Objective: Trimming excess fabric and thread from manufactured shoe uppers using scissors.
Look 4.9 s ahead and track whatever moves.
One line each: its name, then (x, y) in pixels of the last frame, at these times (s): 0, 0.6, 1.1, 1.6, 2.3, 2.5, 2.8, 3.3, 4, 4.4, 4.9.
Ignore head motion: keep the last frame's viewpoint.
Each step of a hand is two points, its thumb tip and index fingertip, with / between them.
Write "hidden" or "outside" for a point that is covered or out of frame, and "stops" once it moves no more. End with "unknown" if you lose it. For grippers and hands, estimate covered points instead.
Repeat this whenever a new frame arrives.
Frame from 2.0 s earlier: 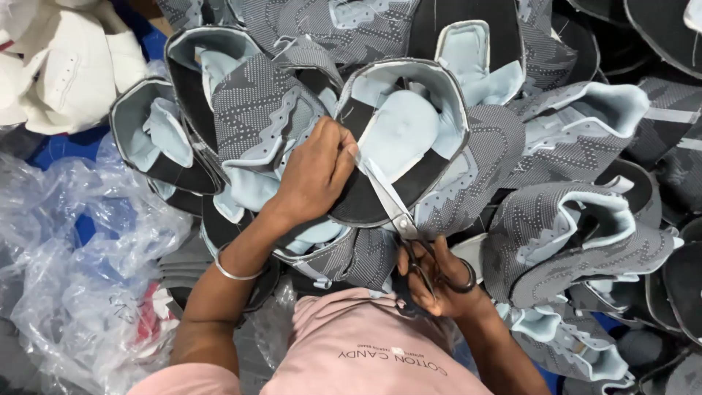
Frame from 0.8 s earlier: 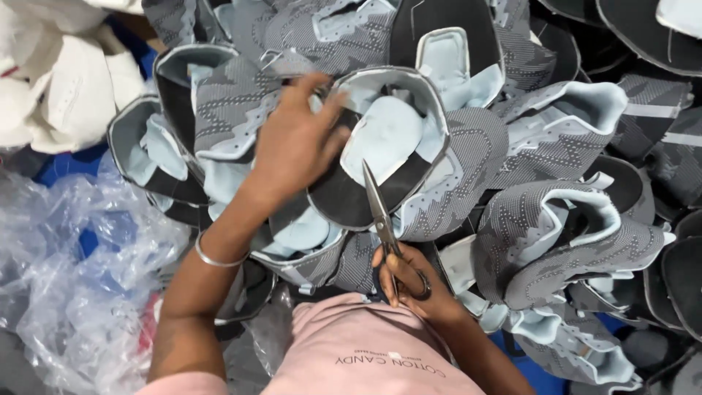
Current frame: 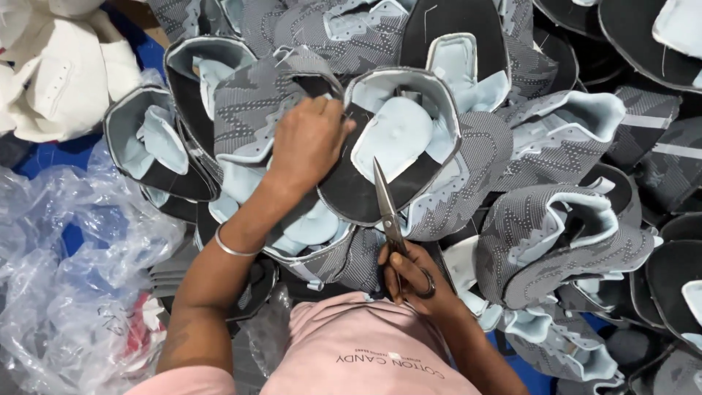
large metal scissors: (391, 225) (397, 236) (366, 161) (503, 195) (639, 80) (600, 148) (460, 196) (542, 167) (508, 161) (497, 85) (478, 68)
gray knit shoe upper with light blue tongue: (388, 145) (372, 132) (372, 132) (383, 15) (407, 116) (390, 113) (388, 104) (410, 120) (381, 106) (299, 18) outside
left hand: (352, 118)/(337, 112) (289, 71)/(285, 89) (303, 104)/(299, 112) (357, 135)/(362, 109) (419, 106)/(379, 94) (382, 73)/(359, 88) (379, 69)/(362, 84) (413, 101)/(385, 116) (366, 92)/(354, 86) (287, 100)/(273, 71) (324, 25)/(325, 35)
right hand: (395, 255)/(382, 262) (423, 272)/(384, 277) (370, 189)/(356, 206) (464, 247)/(457, 217) (530, 99)/(558, 87) (532, 156)/(546, 156) (423, 209)/(471, 189) (458, 166)/(507, 147) (467, 170)/(510, 150) (455, 116)/(475, 114) (445, 84)/(473, 77)

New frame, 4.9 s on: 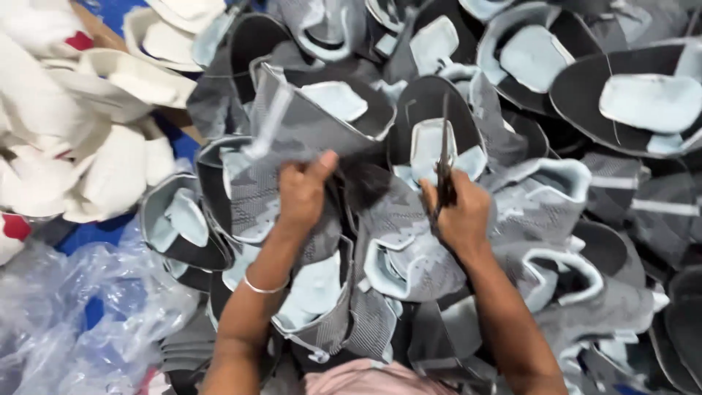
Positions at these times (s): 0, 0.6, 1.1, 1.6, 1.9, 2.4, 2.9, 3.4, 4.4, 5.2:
large metal scissors: (443, 170) (397, 190) (468, 162) (454, 188) (410, 198) (433, 197) (437, 186) (482, 177) (469, 178) (473, 180)
gray knit shoe upper with light blue tongue: (318, 115) (318, 137) (414, 174) (369, 132) (365, 139) (381, 149) (367, 114) (396, 150) (404, 164) (414, 166)
left hand: (328, 150)/(329, 156) (343, 181)/(347, 165) (404, 264)/(416, 238) (341, 182)/(345, 159) (335, 173)/(339, 153) (370, 198)/(367, 186) (380, 204)/(371, 197) (321, 205)/(334, 173) (387, 204)/(379, 201) (392, 195)/(384, 187)
right hand: (421, 183)/(441, 177) (393, 210)/(405, 199) (437, 196)/(443, 179) (419, 209)/(447, 185) (403, 219)/(423, 194) (408, 210)/(427, 205) (421, 201)/(452, 183) (444, 199)/(455, 188) (422, 206)/(430, 194) (436, 201)/(441, 198)

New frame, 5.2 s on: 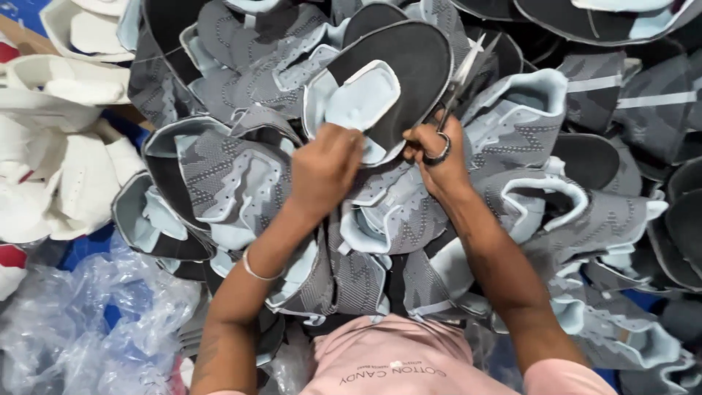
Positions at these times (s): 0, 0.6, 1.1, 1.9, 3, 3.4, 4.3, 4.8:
large metal scissors: (452, 93) (441, 88) (459, 78) (482, 79) (473, 100) (469, 103) (413, 147) (374, 154)
gray knit shoe upper with light blue tongue: (378, 93) (377, 104) (377, 93) (389, 116) (379, 120) (394, 111) (353, 106) (329, 83)
left hand: (354, 135)/(344, 128) (367, 143)/(366, 142) (393, 161)/(345, 98) (318, 124)/(331, 111) (349, 135)/(351, 138) (346, 181)/(334, 167) (297, 148)/(279, 103) (275, 153)/(226, 103)
right hand: (413, 129)/(420, 124) (399, 144)/(392, 130) (412, 133)/(410, 114) (447, 123)/(439, 92) (421, 154)/(436, 109) (426, 149)/(417, 97) (377, 157)/(399, 154) (363, 178)/(386, 136)

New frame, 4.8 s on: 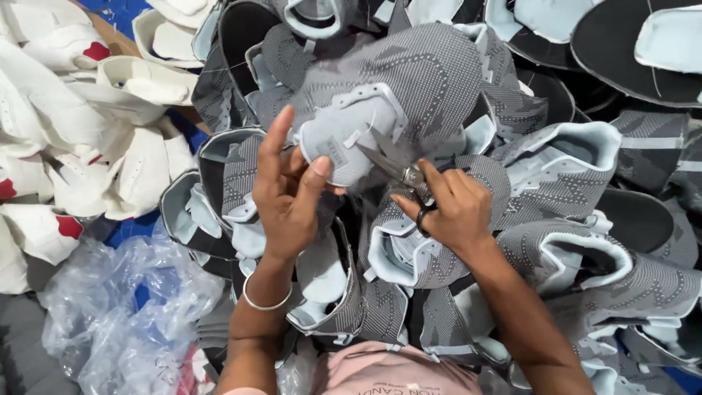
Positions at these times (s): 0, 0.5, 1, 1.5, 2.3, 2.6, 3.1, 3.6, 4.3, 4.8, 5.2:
large metal scissors: (410, 176) (405, 173) (406, 175) (405, 171) (439, 151) (504, 109) (484, 97) (500, 112) (480, 119) (488, 121) (490, 120)
gray knit shoe upper with light blue tongue: (384, 104) (381, 100) (391, 110) (385, 106) (380, 108) (404, 147) (406, 152) (415, 154) (377, 151) stops
left hand: (323, 163)/(286, 111) (331, 163)/(294, 113) (315, 136)/(307, 96) (333, 133)/(326, 98) (313, 135)/(302, 96) (369, 187)/(361, 128) (357, 164)/(352, 157) (391, 191)/(391, 160) (409, 173)/(399, 163) (407, 157)/(391, 150) (420, 166)/(407, 137)
right hand: (396, 197)/(425, 160) (404, 192)/(421, 172) (400, 195)/(431, 183) (394, 196)/(431, 182) (418, 167)/(435, 164) (437, 169)/(433, 132) (439, 157)/(435, 154) (436, 192)/(423, 152) (435, 174)/(426, 162) (437, 167)/(434, 132) (441, 165)/(438, 139)

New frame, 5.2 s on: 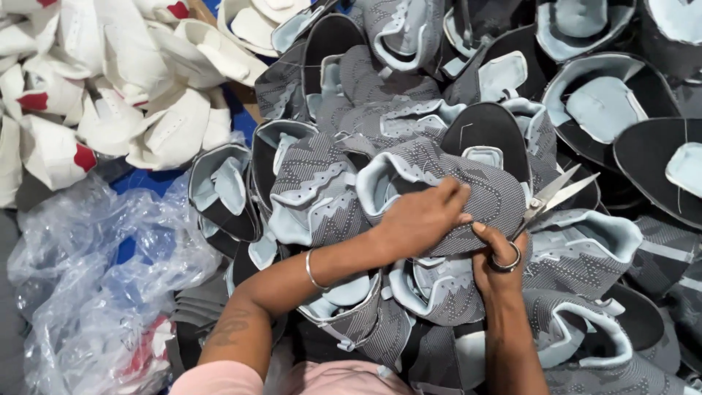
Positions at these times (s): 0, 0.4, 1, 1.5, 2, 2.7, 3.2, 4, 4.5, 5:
large metal scissors: (535, 205) (535, 207) (470, 285) (455, 264) (458, 264) (463, 264) (460, 280) (469, 270) stops
gray knit shoe upper with light blue tongue: (441, 197) (443, 199) (442, 198) (447, 197) (445, 206) (449, 215) (449, 215) (446, 226) stops
left hand: (467, 220)/(464, 192) (460, 213)/(450, 203) (453, 207)/(443, 202) (455, 204)/(445, 194) (443, 190)/(442, 184) (453, 189)/(461, 172) (455, 149)/(470, 123) (459, 214)/(459, 207) (453, 224)/(455, 216) (466, 210)/(465, 201)
right hand: (481, 227)/(484, 204) (484, 227)/(487, 200) (488, 318)/(438, 305) (466, 284)/(430, 286) (464, 286)/(436, 285) (468, 285)/(441, 284) (465, 301)/(436, 300) (496, 287)/(445, 291) (496, 289)/(446, 295) (498, 294)/(449, 293)

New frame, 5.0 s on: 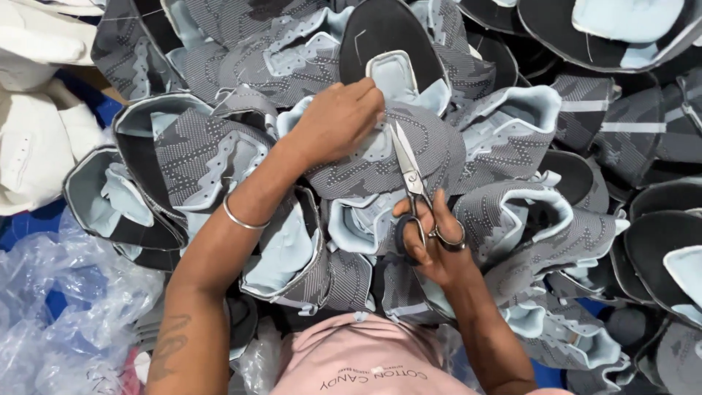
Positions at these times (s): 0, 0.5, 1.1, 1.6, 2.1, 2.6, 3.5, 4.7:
large metal scissors: (414, 181) (415, 200) (417, 183) (476, 127) (454, 61) (431, 75) (441, 88) (466, 108)
gray knit shoe upper with light blue tongue: (367, 148) (369, 145) (378, 144) (350, 144) (316, 142) (346, 126) (349, 117) (357, 132)
left hand: (380, 119)/(374, 109) (384, 132)/(384, 124) (393, 122)/(385, 112) (353, 97)/(351, 74) (331, 199)/(316, 132) (301, 105)/(313, 96) (295, 113)/(318, 103) (313, 192)/(309, 139)
right hand: (444, 192)/(397, 211) (443, 212)/(400, 235) (452, 191)/(404, 211) (491, 141)/(454, 150) (444, 71)/(423, 79) (397, 124)/(392, 92) (402, 144)/(389, 103) (403, 152)/(408, 106)

